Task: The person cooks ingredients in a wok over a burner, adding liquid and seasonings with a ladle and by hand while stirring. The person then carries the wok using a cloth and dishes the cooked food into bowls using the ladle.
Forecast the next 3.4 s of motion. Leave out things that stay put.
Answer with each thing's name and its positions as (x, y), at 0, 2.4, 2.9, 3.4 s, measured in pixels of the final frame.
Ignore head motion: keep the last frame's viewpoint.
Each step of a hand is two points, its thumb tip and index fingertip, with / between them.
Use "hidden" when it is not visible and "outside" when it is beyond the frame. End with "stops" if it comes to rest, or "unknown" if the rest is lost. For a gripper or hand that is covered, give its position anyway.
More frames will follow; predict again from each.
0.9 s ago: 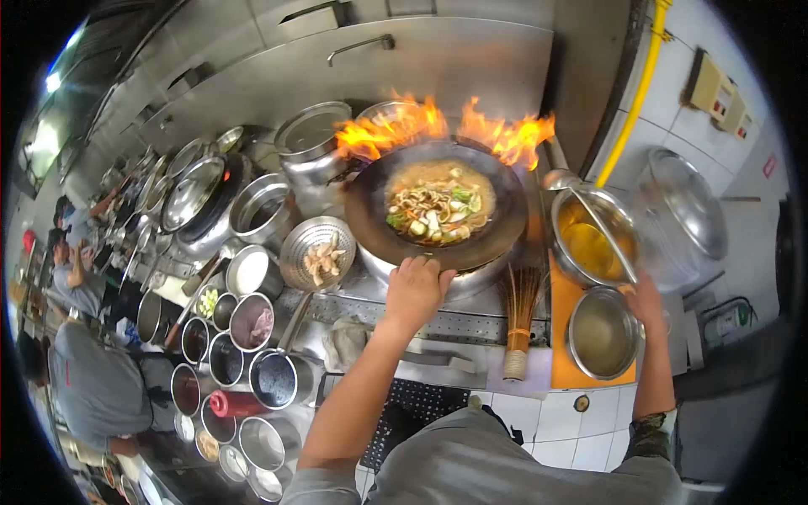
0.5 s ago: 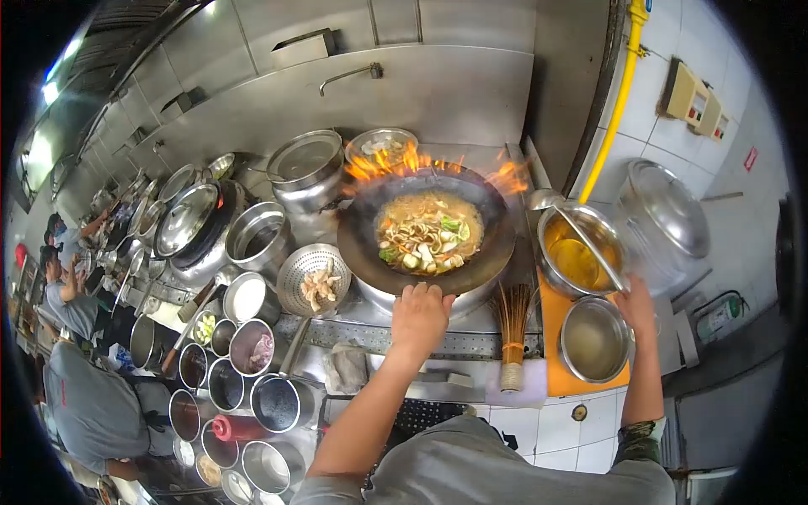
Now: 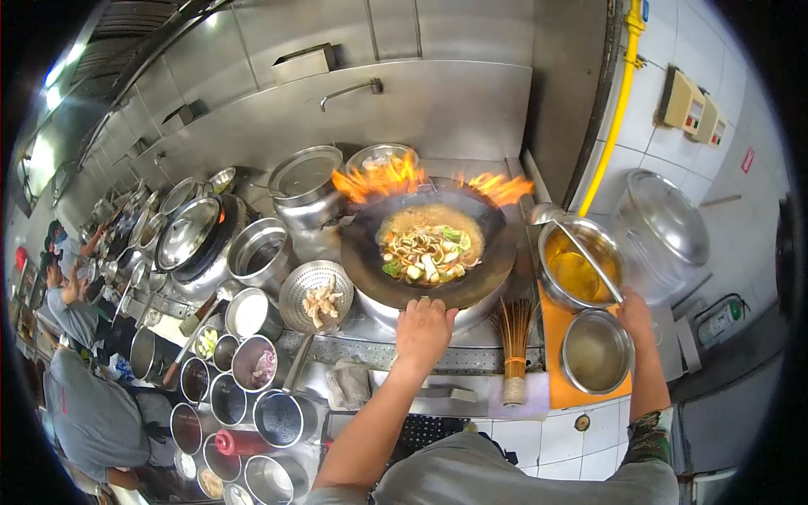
long steel ladle with wooden handle: (587, 256) hidden hidden (309, 171)

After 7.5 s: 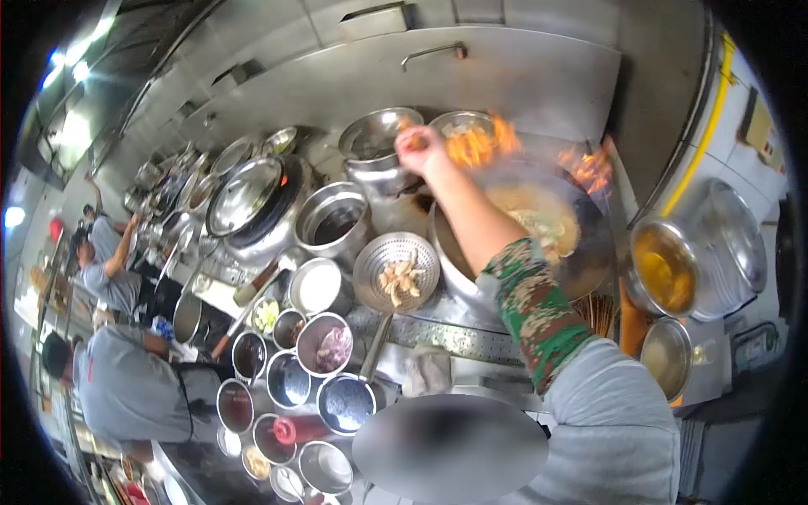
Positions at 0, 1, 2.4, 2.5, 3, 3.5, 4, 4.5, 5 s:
long steel ladle with wooden handle: (410, 133) (678, 219) (608, 259) (619, 267) (603, 276) (596, 271) (571, 269) (583, 261) (619, 253)
left hand: outside/(319, 498) (413, 401)/(413, 390) (550, 314)/(546, 302) (550, 320)/(545, 305) (532, 380)/(535, 363) (457, 420)/(457, 411) (441, 419)/(442, 409) (439, 421)/(439, 409) (552, 314)/(545, 301)
right hand: (414, 128)/(419, 131) (693, 286)/(695, 263) (661, 331)/(654, 296) (684, 337)/(676, 300) (657, 349)/(649, 317) (619, 332)/(620, 297) (603, 336)/(601, 303) (634, 323)/(625, 290) (653, 333)/(651, 299)

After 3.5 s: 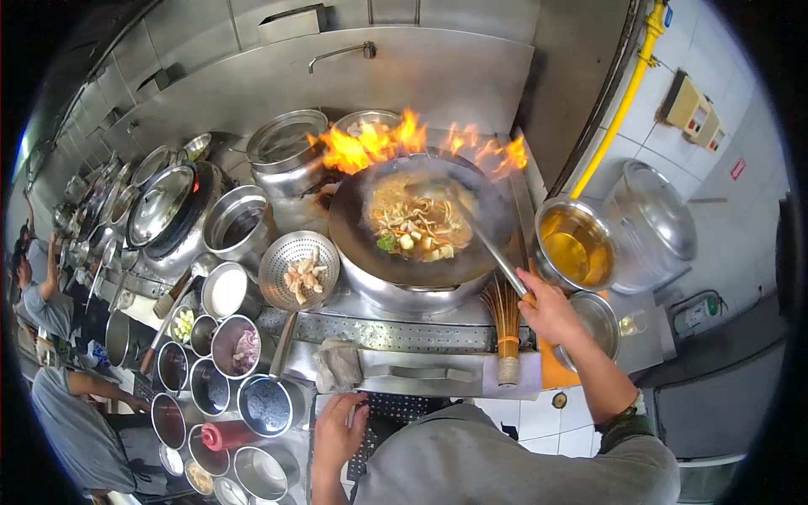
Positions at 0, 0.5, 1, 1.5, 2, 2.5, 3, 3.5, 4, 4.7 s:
large black wok: (422, 221) (422, 221) (422, 221) (432, 219) (441, 214) (413, 224) stops
long steel ladle with wooden handle: (492, 250) (462, 249) (474, 241) (516, 231) (517, 212) (491, 179) (383, 166) (300, 155) (309, 170) (252, 263)
left hand: (366, 409)/(363, 399) (349, 409)/(347, 398) (346, 410)/(344, 399) (445, 295)/(436, 283) (419, 356)/(412, 334) (449, 292)/(435, 294) (415, 363)/(399, 330) (328, 457)/(315, 446) (301, 434)/(286, 421) (309, 438)/(298, 423)
right hand: (524, 308)/(521, 274) (504, 312)/(500, 281) (538, 297)/(525, 265) (564, 306)/(557, 273) (552, 281)/(547, 253) (526, 262)/(527, 228) (427, 225)/(423, 197) (304, 168)/(307, 170) (334, 165)/(339, 168) (300, 288)/(294, 271)

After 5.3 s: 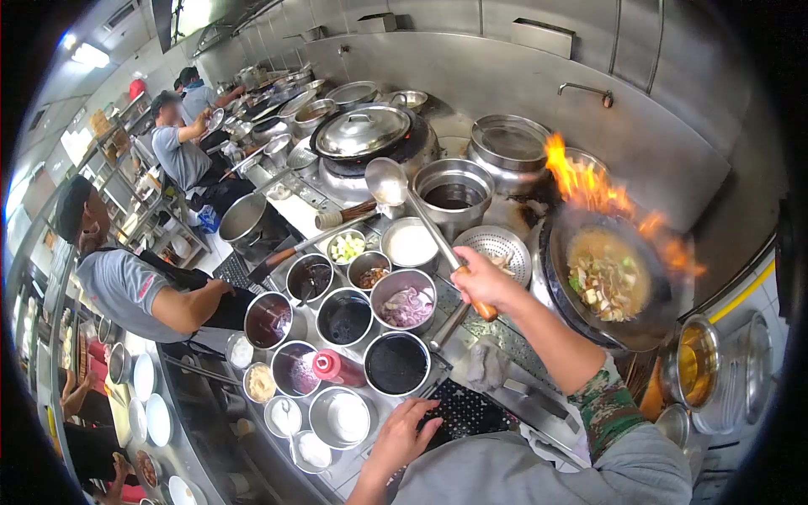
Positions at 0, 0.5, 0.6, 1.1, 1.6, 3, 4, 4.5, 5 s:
long steel ladle with wooden handle: (433, 232) (462, 281) (461, 299) (470, 298) (470, 297) (477, 306) stops
left hand: (440, 421)/(437, 404) (436, 413)/(435, 397) (443, 411)/(445, 395) (449, 417)/(448, 402) (451, 423)/(449, 408) (432, 449)/(430, 449) (404, 465)/(406, 465) (392, 465)/(395, 467) (391, 469)/(393, 464)
right hand: (453, 278)/(452, 257) (483, 342)/(485, 314) (485, 342)/(486, 314) (483, 350)/(485, 323) (490, 353)/(491, 324) (496, 363)/(496, 334) stops

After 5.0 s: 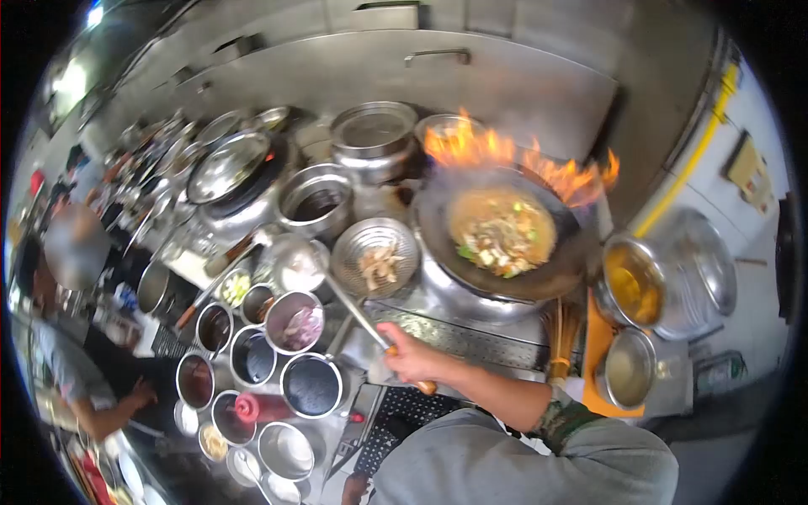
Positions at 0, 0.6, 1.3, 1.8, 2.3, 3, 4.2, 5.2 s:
long steel ladle with wooden handle: (353, 309) (353, 312) (350, 307) (349, 304) (346, 306) (349, 307) (347, 310) (567, 279)
left hand: (370, 479)/(370, 474) (365, 473)/(367, 474) (370, 475)/(369, 472) (367, 480)/(370, 473) (366, 472)/(368, 471) (365, 471)/(368, 474) (370, 477)/(374, 475) (526, 310)/(512, 309)
right hand: (387, 360)/(380, 330) (391, 363)/(383, 333) (391, 365)/(384, 336) (387, 363)/(380, 334) (394, 366)/(385, 336) (389, 360)/(382, 334) (400, 349)/(385, 335) (590, 336)/(583, 314)

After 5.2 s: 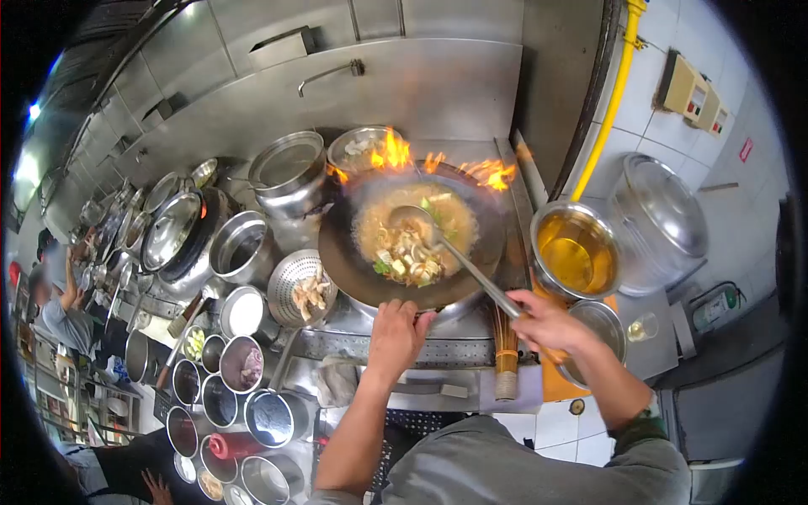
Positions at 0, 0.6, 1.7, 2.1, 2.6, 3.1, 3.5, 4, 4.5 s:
long steel ladle with wooden handle: (475, 271) (451, 276) (454, 276) (466, 276) (477, 270) (459, 255) (451, 260) (407, 260) (274, 345)
left hand: (431, 315)/(416, 317) (427, 318)/(411, 320) (421, 316)/(408, 318) (425, 313)/(410, 314) (379, 379)/(371, 355) (357, 408)/(350, 390) (349, 420)/(343, 406) (328, 432)/(322, 422) (300, 451)/(293, 442)
right hand: (515, 327)/(504, 304) (482, 334)/(479, 309) (488, 333)/(483, 309) (499, 339)/(495, 312) (515, 350)/(514, 317) (527, 316)/(507, 280) (485, 318)/(484, 290) (455, 344)/(451, 303) (317, 385)/(307, 359)

